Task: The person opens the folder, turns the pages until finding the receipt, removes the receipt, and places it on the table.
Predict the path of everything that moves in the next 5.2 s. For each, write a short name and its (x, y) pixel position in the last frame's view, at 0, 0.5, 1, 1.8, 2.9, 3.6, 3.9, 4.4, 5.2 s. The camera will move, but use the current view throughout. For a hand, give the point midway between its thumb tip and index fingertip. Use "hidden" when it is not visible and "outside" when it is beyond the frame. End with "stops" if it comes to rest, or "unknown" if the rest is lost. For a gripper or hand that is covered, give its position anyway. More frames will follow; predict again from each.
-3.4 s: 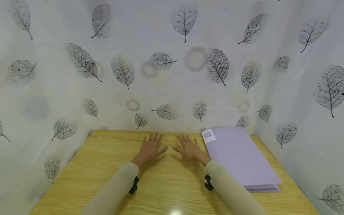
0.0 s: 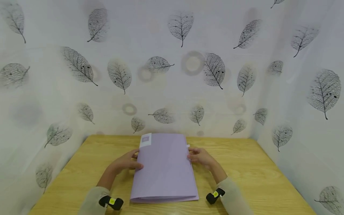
purple folder: (165, 166) (166, 164) (165, 163) (167, 164) (165, 163) (165, 162) (164, 161) (157, 160) (138, 163)
left hand: (141, 159) (142, 157) (144, 158) (162, 173) (172, 183) (180, 179) (181, 172) (166, 154) (99, 142)
right hand: (187, 154) (187, 152) (188, 153) (188, 159) (189, 162) stops

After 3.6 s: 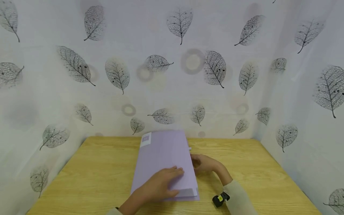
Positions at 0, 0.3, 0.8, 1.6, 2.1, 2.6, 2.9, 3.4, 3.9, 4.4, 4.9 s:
purple folder: (165, 164) (164, 163) (156, 162) (136, 165) (133, 166) (133, 167) (133, 168) (131, 165) stops
left hand: (181, 182) (181, 174) (165, 156) (95, 144) (102, 155) unknown

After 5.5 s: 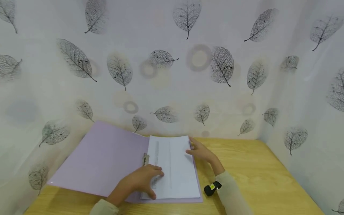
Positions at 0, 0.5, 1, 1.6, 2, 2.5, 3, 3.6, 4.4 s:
white sheet with printed table: (170, 166) (170, 165) (170, 165) (170, 164) (170, 163) (170, 163) (168, 163) (164, 161) (152, 158)
right hand: (187, 143) (187, 143) (188, 138) (186, 139) (186, 140) (184, 142) (176, 144) (164, 149) (162, 147)

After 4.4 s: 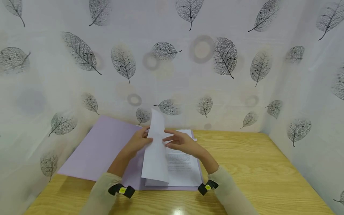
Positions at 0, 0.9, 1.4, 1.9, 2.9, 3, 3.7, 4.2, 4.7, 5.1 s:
white sheet with printed table: (156, 149) (128, 147) (125, 151) (129, 153) stops
white sheet with printed paragraphs: (178, 160) (178, 160) (178, 160) (178, 160) (173, 155) (173, 154) (173, 150) (169, 149) (161, 151) (154, 145)
left hand: (152, 132) (126, 131) (116, 138) (115, 145) (120, 149) (121, 148) (123, 147) (124, 147) (125, 146) (127, 141)
right hand: (166, 139) (179, 134) (184, 136) (188, 137) (190, 135) (190, 133) (186, 131) (176, 136) (167, 142) (163, 147)

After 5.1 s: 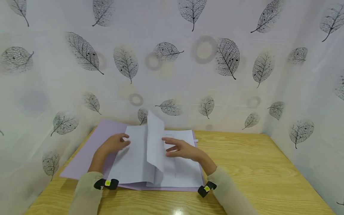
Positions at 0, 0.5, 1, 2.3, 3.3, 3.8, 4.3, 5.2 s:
white sheet with printed paragraphs: (155, 145) (145, 144) (143, 148) (136, 153) stops
left hand: (129, 140) (142, 128) (136, 136) (125, 148) (128, 148) (129, 149) stops
right hand: (164, 147) (161, 149) (165, 145) (186, 136) (188, 139) stops

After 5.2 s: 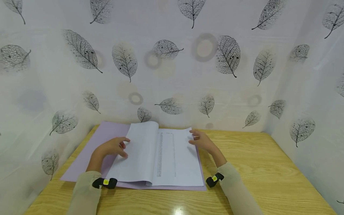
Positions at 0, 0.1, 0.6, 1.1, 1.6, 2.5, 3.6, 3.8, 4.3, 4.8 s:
white sheet with printed table: (176, 156) (176, 156) (176, 155) (175, 154) (175, 154) (171, 153) (166, 149) (163, 149) (160, 149) (151, 149)
left hand: (128, 150) (127, 150) (127, 150) (128, 149) (128, 149) (140, 135) (157, 131) (155, 130) (153, 134) (145, 135)
right hand: (190, 136) (190, 136) (192, 132) (191, 133) (185, 138) (175, 137) (168, 141) (168, 140) (169, 140) (174, 137)

